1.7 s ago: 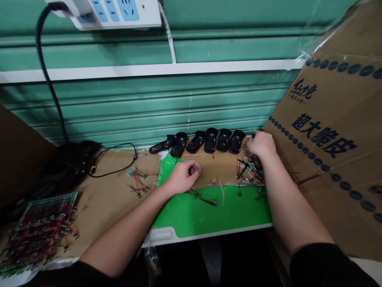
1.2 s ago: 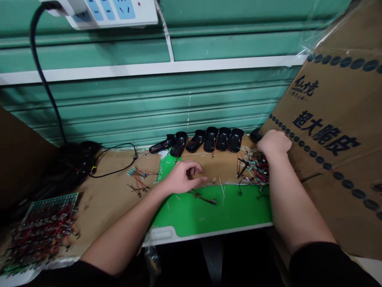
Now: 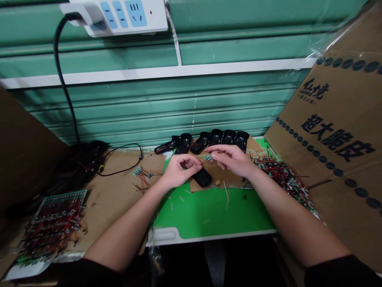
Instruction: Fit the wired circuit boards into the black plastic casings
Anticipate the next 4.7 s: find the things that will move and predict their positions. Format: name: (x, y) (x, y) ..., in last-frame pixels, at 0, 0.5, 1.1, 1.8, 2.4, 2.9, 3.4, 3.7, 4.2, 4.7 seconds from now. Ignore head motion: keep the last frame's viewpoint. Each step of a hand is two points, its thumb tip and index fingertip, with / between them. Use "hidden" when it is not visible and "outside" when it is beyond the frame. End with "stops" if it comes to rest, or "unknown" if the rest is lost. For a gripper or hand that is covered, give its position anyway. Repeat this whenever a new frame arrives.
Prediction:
black plastic casing: (202, 177) (202, 177) (202, 177) (202, 177) (202, 177) (197, 174) (196, 170) (197, 166) (194, 161) (197, 161)
small circuit board with red and black wires: (206, 160) (204, 150) (204, 149) (204, 153) (211, 146) (234, 135) (219, 157) (215, 154) (216, 160) (211, 166)
small circuit board with red and black wires: (204, 161) (201, 149) (201, 149) (201, 153) (190, 145) (207, 217) stops
left hand: (205, 168)/(200, 167) (179, 143)/(188, 146) (204, 160)/(201, 161) (201, 166)/(200, 165) (193, 153)/(191, 156) (203, 191)/(206, 192) (203, 170)/(190, 160) (202, 174)/(191, 159) (200, 160)/(195, 157) (203, 164)/(198, 157)
right hand: (211, 157)/(204, 152) (210, 153)/(207, 149) (201, 159)/(201, 155) (200, 161)/(201, 162) (205, 157)/(207, 158) (226, 137)/(229, 136) (213, 153)/(213, 147) (212, 151)/(212, 149) (209, 160)/(210, 154) (208, 161)/(206, 158)

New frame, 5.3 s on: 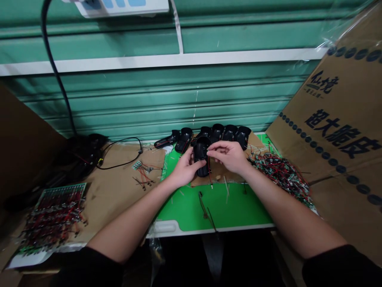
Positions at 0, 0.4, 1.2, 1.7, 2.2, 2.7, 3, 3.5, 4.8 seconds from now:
black plastic casing: (202, 157) (201, 156) (203, 158) (203, 157) (204, 158) (203, 158) (203, 158) (203, 158) (171, 135)
left hand: (209, 163)/(204, 150) (208, 162)/(204, 151) (210, 164)/(205, 150) (208, 162)/(204, 150) (209, 163)/(204, 151) (209, 162)/(204, 151) (209, 163)/(205, 152) (209, 162)/(204, 151) (170, 149)/(169, 141)
right hand: (205, 154)/(206, 151) (205, 152)/(206, 150) (204, 154)/(209, 154) (205, 152)/(209, 157) (205, 153)/(209, 159) (205, 154)/(208, 161) (205, 155)/(210, 161) (205, 153)/(210, 161) (199, 164)/(196, 164)

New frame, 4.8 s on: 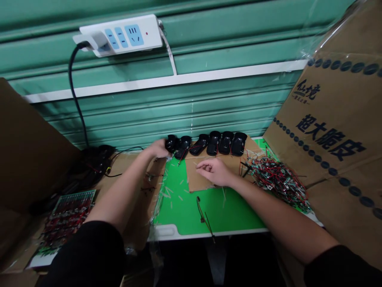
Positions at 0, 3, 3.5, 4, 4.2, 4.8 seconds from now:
black plastic casing: (238, 143) (238, 143) (238, 143) (237, 141) (242, 136) (228, 136)
black plastic casing: (199, 144) (199, 144) (202, 145) (201, 139) (209, 130) (215, 135)
right hand: (197, 170)/(195, 171) (198, 177)/(195, 178) (216, 152)/(216, 154) (233, 157)/(239, 129) (235, 151)/(245, 123) (226, 140)/(233, 136)

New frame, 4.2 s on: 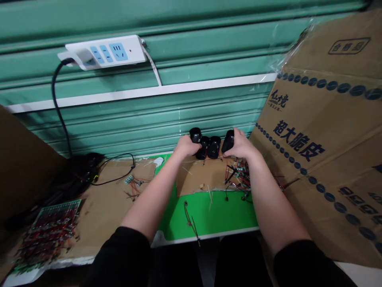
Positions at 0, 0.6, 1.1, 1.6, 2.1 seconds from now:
black plastic casing: (228, 141) (216, 141) (216, 139) (211, 138) (201, 148)
black plastic casing: (214, 147) (214, 147) (214, 151) (199, 150) (190, 160)
black plastic casing: (203, 149) (203, 149) (204, 155) (199, 157) (190, 161)
black plastic casing: (195, 136) (202, 141) (203, 143) (200, 144) (197, 147)
left hand: (199, 147)/(193, 145) (211, 147)/(204, 146) (210, 146)/(207, 145) unknown
right hand: (222, 156)/(231, 128) (214, 146)/(221, 141) (210, 147)/(210, 147) (205, 143)/(206, 141) (199, 151)/(200, 145)

